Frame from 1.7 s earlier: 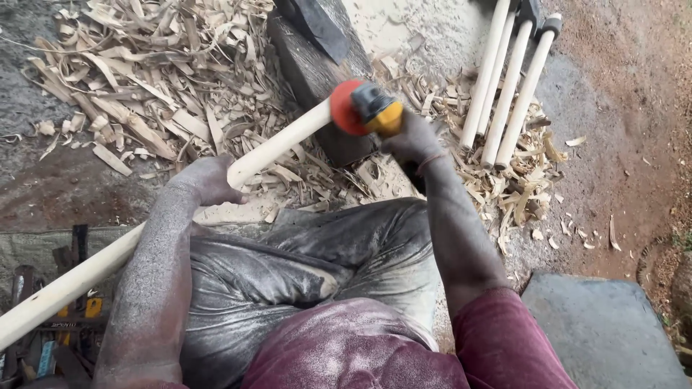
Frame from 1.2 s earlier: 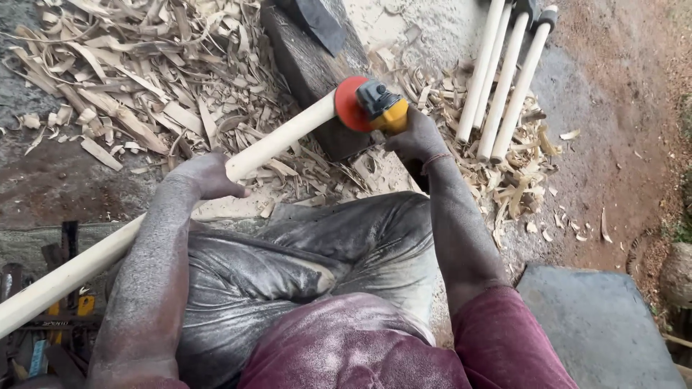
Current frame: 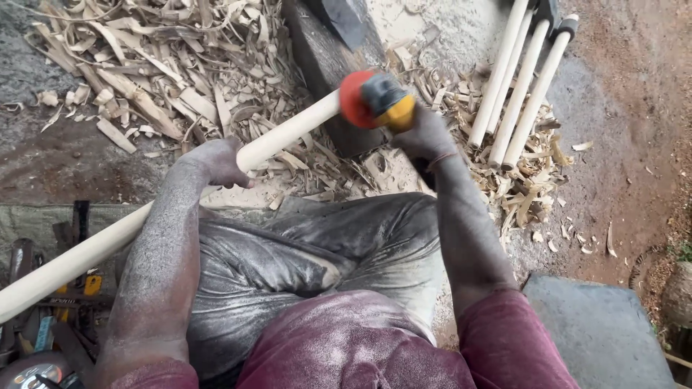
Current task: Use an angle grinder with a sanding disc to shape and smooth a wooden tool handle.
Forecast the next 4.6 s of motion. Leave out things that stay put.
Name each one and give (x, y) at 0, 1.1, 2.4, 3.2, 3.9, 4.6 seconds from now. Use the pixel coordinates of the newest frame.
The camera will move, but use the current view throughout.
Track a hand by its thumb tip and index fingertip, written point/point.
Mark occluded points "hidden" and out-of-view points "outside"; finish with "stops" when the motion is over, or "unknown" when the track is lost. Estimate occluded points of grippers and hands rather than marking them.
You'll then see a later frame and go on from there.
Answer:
long pale wooden handle: (178, 194) (193, 192) (209, 180) (209, 183) stops
yellow angle grinder with red sanding disc: (397, 113) (407, 107) (407, 105) (385, 121) (409, 114) (364, 136)
left hand: (250, 189)/(238, 166) (252, 190)/(234, 137) (250, 180)/(248, 160) (251, 189)/(245, 168) (251, 177)/(248, 160) (252, 179)/(249, 159)
right hand: (393, 140)/(406, 107) (400, 137)/(412, 110) (402, 137)/(420, 103) (393, 151)/(397, 122) (405, 143)/(419, 112) (373, 161)/(375, 124)

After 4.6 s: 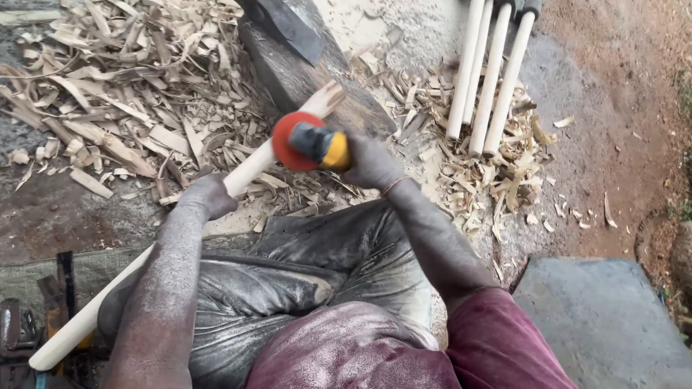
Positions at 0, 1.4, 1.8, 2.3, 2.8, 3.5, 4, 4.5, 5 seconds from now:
long pale wooden handle: (186, 218) (194, 220) (190, 215) (193, 216) (192, 217) (209, 201) (215, 203) (212, 203) (207, 213)
yellow angle grinder with red sanding disc: (334, 151) (395, 117) (359, 131) (372, 124) (353, 131) (303, 173) (310, 175) (413, 152) (429, 165)
left hand: (231, 206)/(227, 187) (232, 202)/(213, 175) (234, 199)/(226, 180) (235, 199)/(227, 180) (233, 217)/(221, 201) (228, 218)/(225, 198) (234, 221)/(231, 201) (261, 192)/(258, 173) (240, 211)/(230, 188)
right hand: (346, 174)/(344, 138) (396, 148)/(404, 122) (366, 159)/(374, 127) (375, 154)/(384, 118) (359, 158)/(361, 116) (321, 198)/(317, 165) (328, 198)/(322, 169) (409, 156)/(406, 139) (431, 170)/(417, 158)

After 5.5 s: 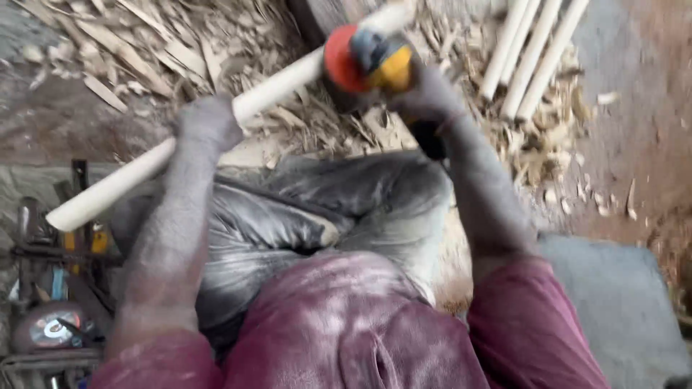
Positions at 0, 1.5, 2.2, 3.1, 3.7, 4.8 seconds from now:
long pale wooden handle: (234, 111) (231, 118) (218, 119) (222, 128) (219, 128) (213, 133)
yellow angle grinder with red sanding disc: (394, 71) (375, 65) (336, 87) (352, 90) (337, 97) (346, 86)
left hand: (234, 132)/(228, 116) (247, 147)/(230, 118) (243, 133)/(232, 112) (250, 150)/(235, 118) (243, 144)/(236, 118) (243, 147)/(237, 119)
right hand: (391, 111)/(395, 78) (374, 96)/(368, 64) (345, 122)/(345, 83) (359, 125)/(360, 78) (346, 133)/(348, 96) (348, 122)/(348, 69)

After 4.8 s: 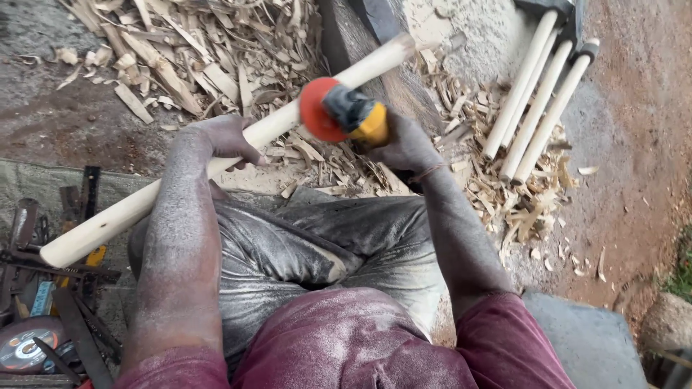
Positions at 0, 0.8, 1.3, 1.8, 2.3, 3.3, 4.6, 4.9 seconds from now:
long pale wooden handle: (231, 149) (244, 141) (207, 165) (209, 168) (211, 170) (208, 178) (223, 169) (218, 165)
yellow angle grinder with red sanding disc: (369, 123) (430, 119) (457, 142) (418, 128) (424, 127) (448, 131) (442, 121) (449, 121)
left hand: (260, 167)/(255, 138) (261, 155)/(252, 131) (278, 156)/(256, 143) (272, 167)/(260, 148) (267, 172)/(259, 154) (286, 175)/(268, 148) (272, 170)/(266, 153) (273, 166)/(271, 147)
right hand: (366, 156)/(372, 108) (422, 151)/(434, 118) (446, 170)/(466, 146) (412, 157)/(431, 124) (418, 156)/(433, 124) (441, 158)/(453, 133) (430, 147)/(447, 122) (439, 150)/(456, 123)

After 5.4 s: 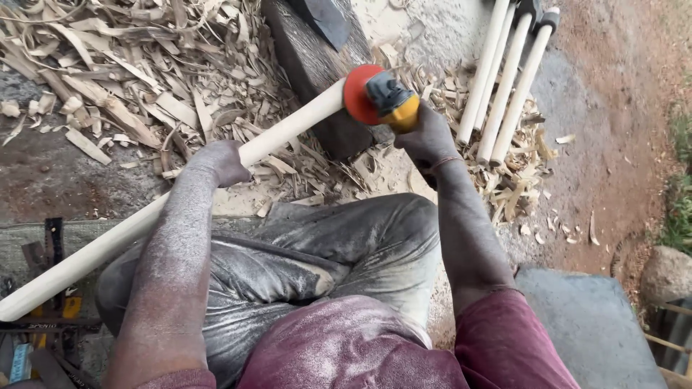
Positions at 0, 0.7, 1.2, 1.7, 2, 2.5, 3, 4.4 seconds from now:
yellow angle grinder with red sanding disc: (401, 112) (418, 116) (345, 136) (354, 135) (393, 124) (413, 120) (348, 142) (394, 119)
right hand: (397, 141)/(408, 111) (412, 144)/(424, 111) (351, 161)/(359, 134) (361, 163)/(364, 128) (395, 153)/(402, 123) (409, 149)/(422, 115) (357, 168)/(360, 136) (393, 147)/(401, 115)

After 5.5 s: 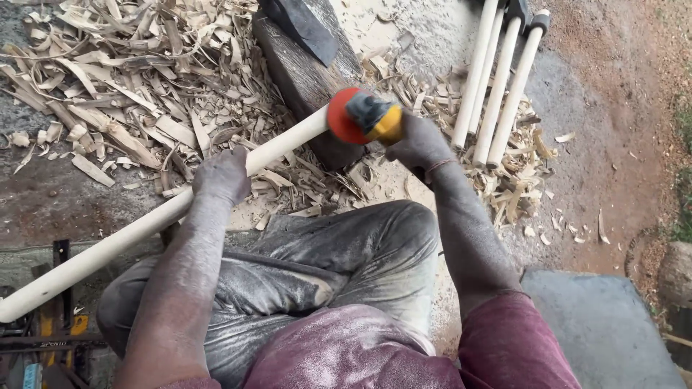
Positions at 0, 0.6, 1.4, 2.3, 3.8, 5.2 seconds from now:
long pale wooden handle: (186, 201) (182, 197) (189, 189) (172, 186) (172, 171) (212, 173)
yellow angle grinder with red sanding disc: (385, 124) (398, 128) (305, 158) (352, 130) (341, 124) (414, 154)
left hand: (236, 180)/(236, 166) (255, 178)/(236, 162) (218, 192)/(216, 176) (220, 191)/(209, 165) (225, 178)/(201, 163) (298, 269)/(272, 244)
right hand: (387, 155)/(395, 125) (396, 158)/(404, 127) (325, 178)/(317, 147) (351, 154)/(359, 123) (351, 147)/(357, 118) (418, 154)/(399, 143)

